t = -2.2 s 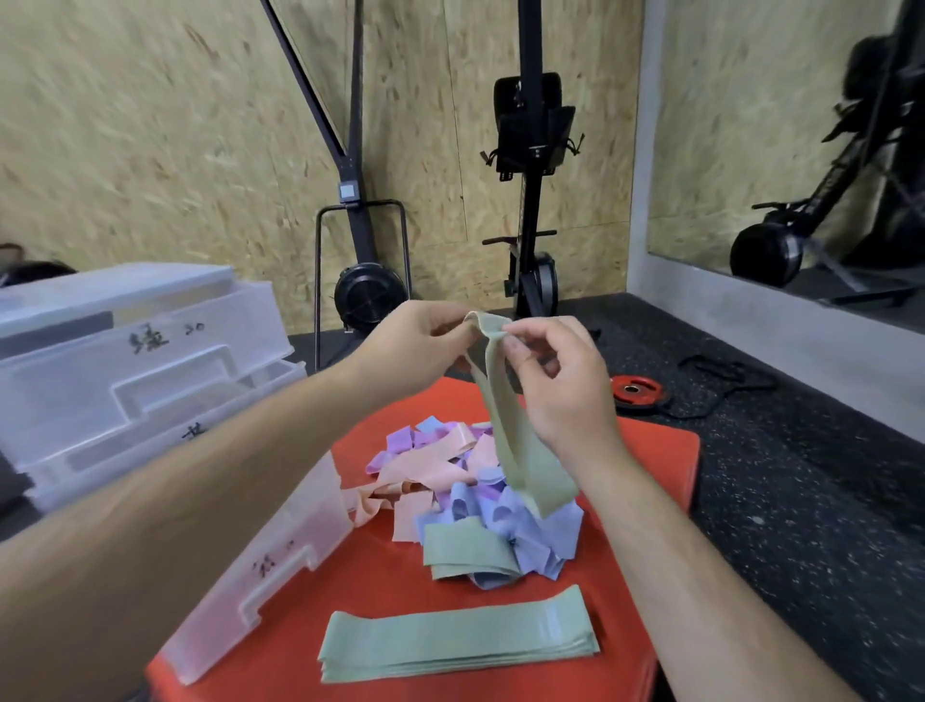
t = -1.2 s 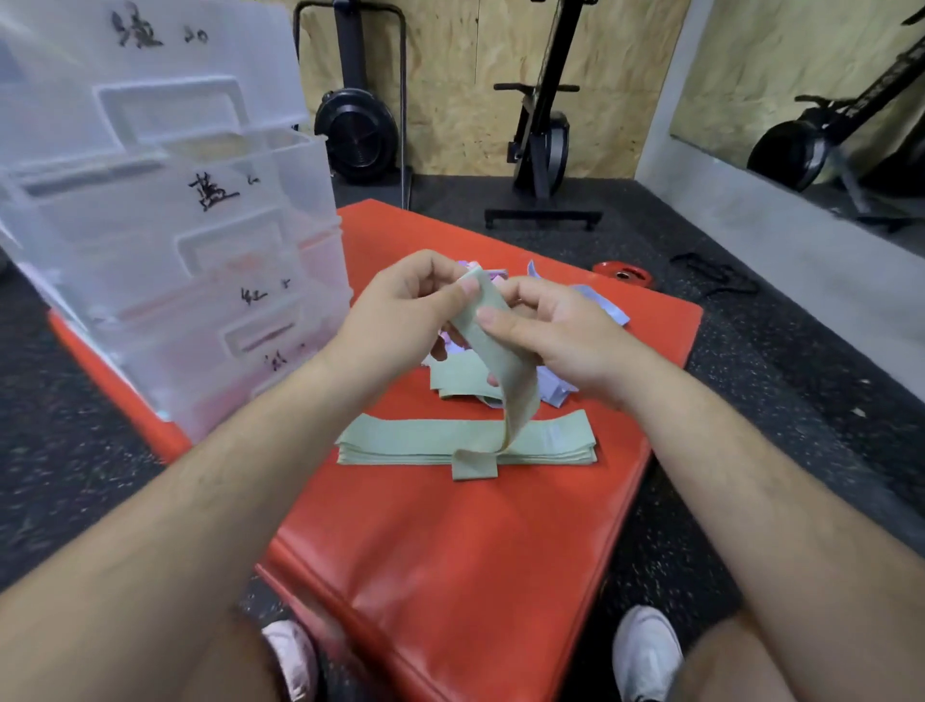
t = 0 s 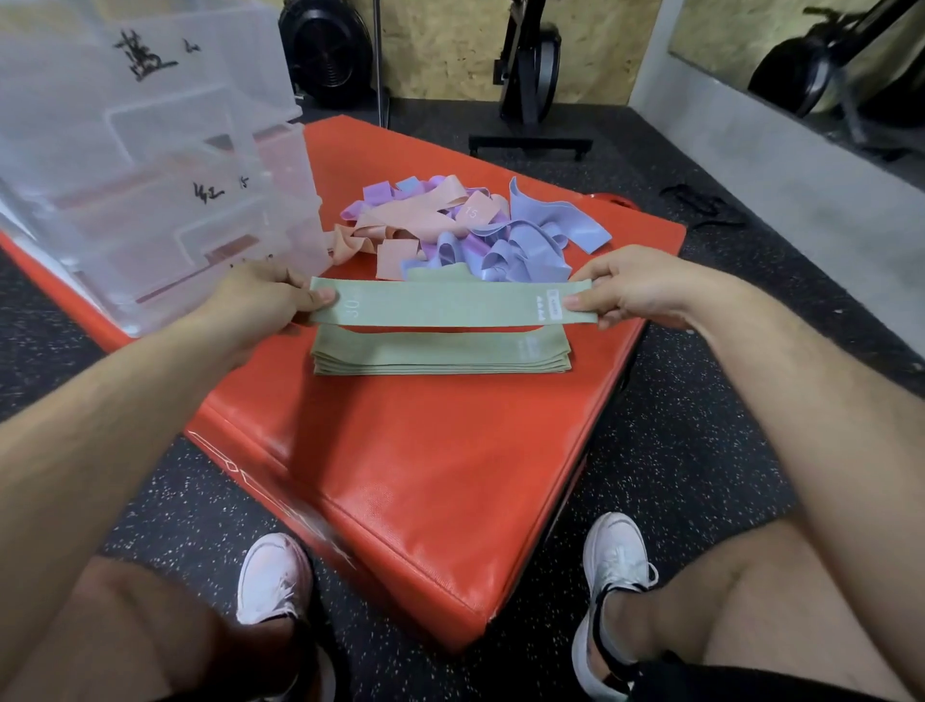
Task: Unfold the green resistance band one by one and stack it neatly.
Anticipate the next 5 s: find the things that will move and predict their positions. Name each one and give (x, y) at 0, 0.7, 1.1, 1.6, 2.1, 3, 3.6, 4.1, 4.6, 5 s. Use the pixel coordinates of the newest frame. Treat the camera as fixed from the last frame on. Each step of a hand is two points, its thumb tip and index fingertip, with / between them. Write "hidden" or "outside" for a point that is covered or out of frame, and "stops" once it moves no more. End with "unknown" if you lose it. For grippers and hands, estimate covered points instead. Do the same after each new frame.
green resistance band: (454, 302) (445, 344) (442, 348) (444, 346) (444, 346) (444, 346) (444, 346) (444, 346) hidden hidden
green resistance band: (444, 274) (444, 274) (444, 274) (463, 288) (463, 274) (416, 249) (396, 233) (438, 263) (440, 331) (441, 347)
left hand: (335, 296)/(315, 299) (341, 340)/(319, 324) (333, 339)/(324, 343) (450, 296)/(443, 277) (454, 279)/(447, 260) (407, 212)/(396, 218) (329, 169)/(326, 175) (327, 244)/(309, 228) (331, 332)/(316, 316) (335, 343)/(322, 332)
right hand: (568, 308)/(563, 303) (547, 337)/(555, 315) (539, 346)/(549, 345) (493, 295)/(482, 293) (477, 278)/(481, 248) (414, 232)/(411, 228) (465, 299)/(468, 294) (542, 269)/(540, 255) (552, 328)/(542, 300) (548, 341)/(540, 337)

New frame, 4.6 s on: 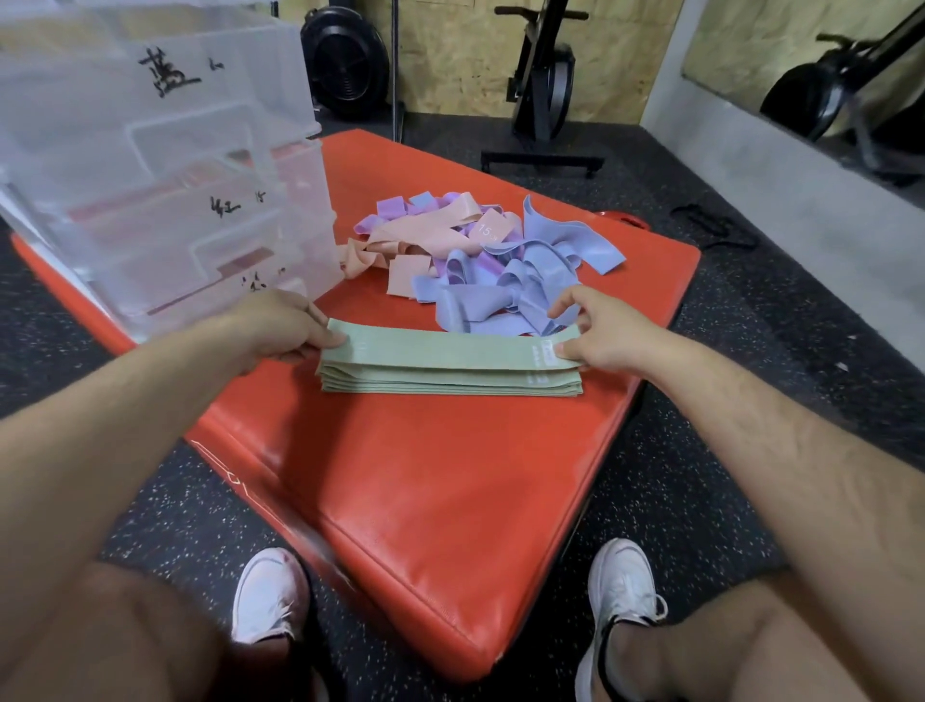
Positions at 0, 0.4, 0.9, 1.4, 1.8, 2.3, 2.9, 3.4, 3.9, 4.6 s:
green resistance band: (451, 350) (451, 366) (445, 366) (468, 366) (450, 369) stops
green resistance band: hidden hidden hidden hidden hidden hidden hidden (489, 170) (491, 130) (530, 112)
left hand: (340, 348)/(326, 332) (344, 359)/(331, 348) (350, 344)/(369, 340) (409, 392)/(422, 356) (442, 362)/(450, 317) (465, 289)/(475, 249) (492, 196)/(498, 189) (474, 179)/(470, 176) (495, 77)/(472, 87) outside
right hand: (565, 351)/(555, 322) (561, 364)/(552, 360) (534, 367)/(522, 353) (520, 394)/(506, 356) (476, 347)/(471, 318) (498, 266)/(486, 235) (504, 225)/(515, 199) (507, 223)/(519, 195) (518, 170)/(536, 146) (563, 136)/(543, 119)

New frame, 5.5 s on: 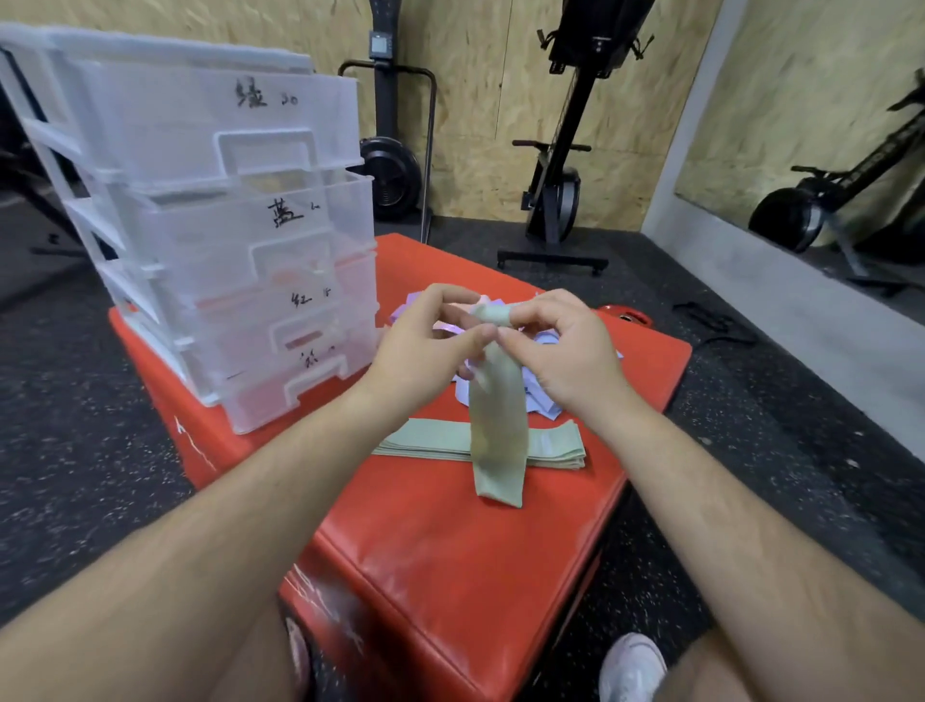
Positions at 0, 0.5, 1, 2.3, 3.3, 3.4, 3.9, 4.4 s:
green resistance band: (499, 405) (479, 414) (492, 421) (468, 429) (480, 436) stops
bunch of blue, purple and pink bands: (532, 379) (532, 379) (532, 379) (532, 379) (532, 379) (537, 275) (528, 271) (519, 259)
left hand: (490, 329)/(478, 303) (463, 333)/(470, 313) (462, 327)/(460, 334) (393, 404)/(371, 404) (492, 379)/(496, 341) (507, 383)/(515, 333) (470, 316)/(482, 314) (466, 252)/(469, 249)
right hand: (503, 336)/(505, 334) (502, 329)/(500, 327) (472, 352)/(474, 351) (563, 437)/(560, 423) (521, 392)/(520, 345) (519, 391)/(520, 336) (547, 332)/(537, 319) (565, 276)/(560, 262)

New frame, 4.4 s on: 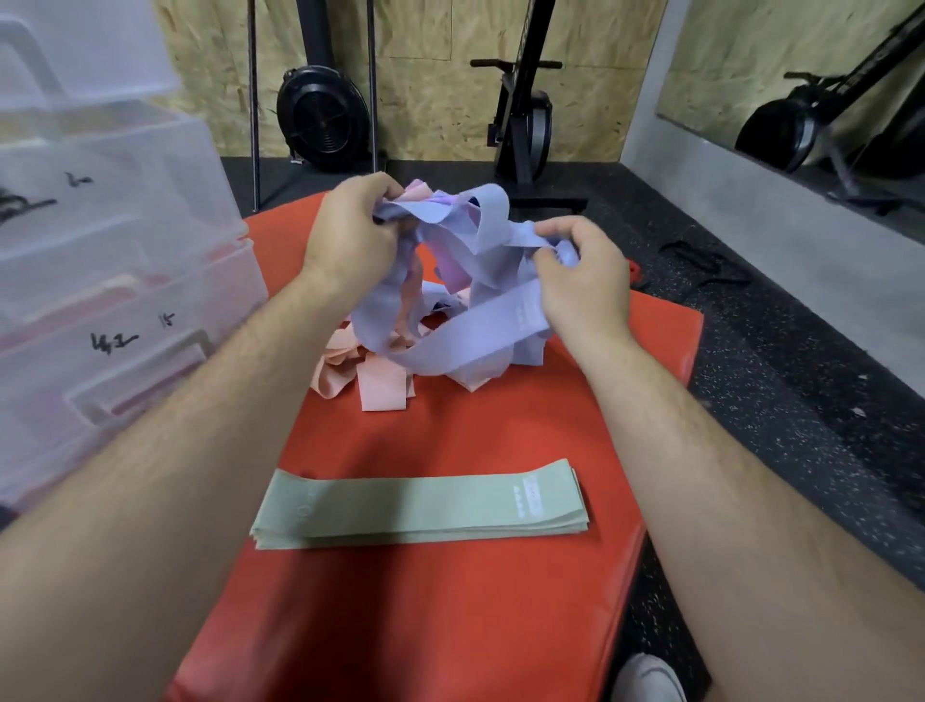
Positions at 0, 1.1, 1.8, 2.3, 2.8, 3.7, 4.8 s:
stack of green resistance bands: (422, 514) (422, 514) (384, 500) (382, 500) (384, 501) (439, 516) (392, 502)
bunch of blue, purple and pink bands: (455, 275) (471, 349) (457, 352) stops
left hand: (397, 227)/(402, 222) (448, 420)/(455, 386) (495, 532)/(505, 503) (501, 541)/(517, 480) (503, 543)/(519, 497) (399, 388)/(424, 450) (341, 472)/(351, 466)
right hand: (546, 253)/(536, 233) (505, 433)/(480, 378) (537, 489)/(557, 489) (547, 496)/(543, 453) (544, 506)/(550, 490) (397, 453)/(460, 387) (430, 487)/(449, 494)

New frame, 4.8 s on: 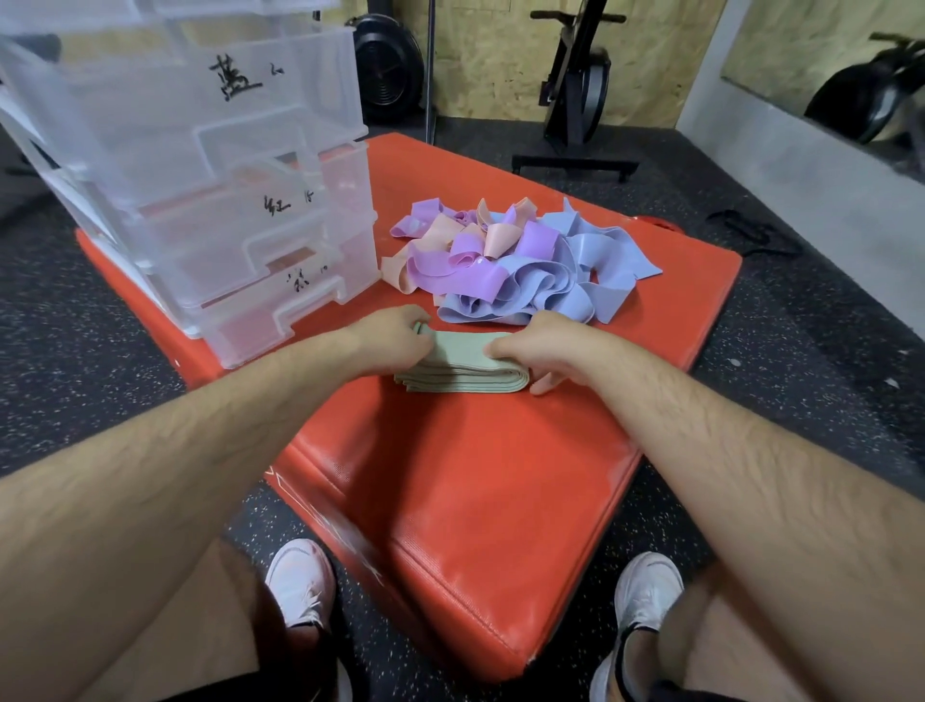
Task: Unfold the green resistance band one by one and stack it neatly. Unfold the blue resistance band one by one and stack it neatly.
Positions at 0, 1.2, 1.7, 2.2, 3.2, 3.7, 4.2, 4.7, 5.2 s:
stack of green resistance bands: (462, 362) (494, 381) (452, 359) (324, 343) (369, 322) (320, 330) stops
left hand: (426, 332)/(430, 333) (483, 403)/(476, 330) (432, 388)/(414, 357) (300, 347)/(300, 320) (373, 340)/(361, 314) (528, 324)/(518, 298) (524, 315)/(509, 303) (512, 314)/(507, 291) (518, 308)/(521, 288)
right hand: (494, 351)/(509, 357) (496, 412)/(505, 380) (479, 376)/(490, 341) (346, 320)/(370, 291) (391, 320)/(378, 298) (539, 322)/(529, 306) (570, 309)/(567, 299) (560, 303)/(563, 294) (561, 288)/(565, 281)

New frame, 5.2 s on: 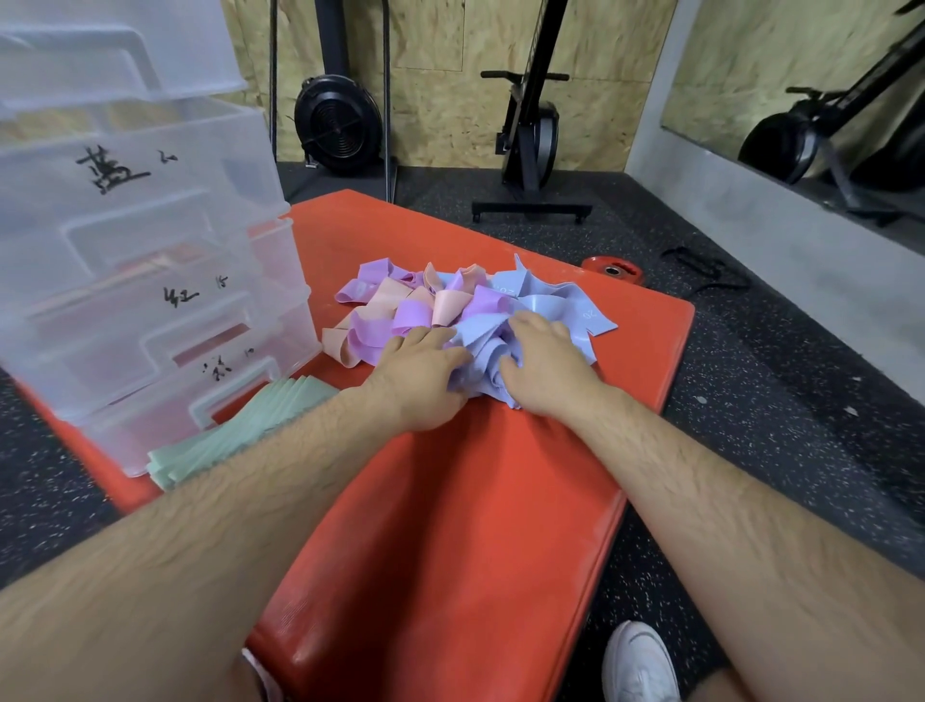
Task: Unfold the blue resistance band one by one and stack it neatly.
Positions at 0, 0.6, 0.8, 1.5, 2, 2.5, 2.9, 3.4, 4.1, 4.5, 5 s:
blue resistance band: (488, 340) (512, 284) (483, 317) (446, 386) (466, 397) (413, 431) (451, 424) (499, 454) (473, 458) stops
left hand: (467, 383)/(471, 359) (506, 334)/(494, 288) (488, 268)/(489, 287) (442, 355)/(437, 318) (414, 328)/(409, 316) (411, 369)/(424, 354) (399, 378)/(400, 349) (386, 425)/(390, 418) (336, 454)/(337, 451) (335, 460)/(339, 460) (354, 454)/(363, 458)
right hand: (512, 359)/(516, 351) (545, 249)/(531, 205) (512, 285)/(512, 253) (471, 339)/(484, 334) (462, 366)/(454, 321) (430, 362)/(415, 344) (402, 405)/(447, 399) (490, 467)/(512, 454) (590, 461)/(583, 433) (570, 467)/(574, 459) (563, 455)/(571, 454)

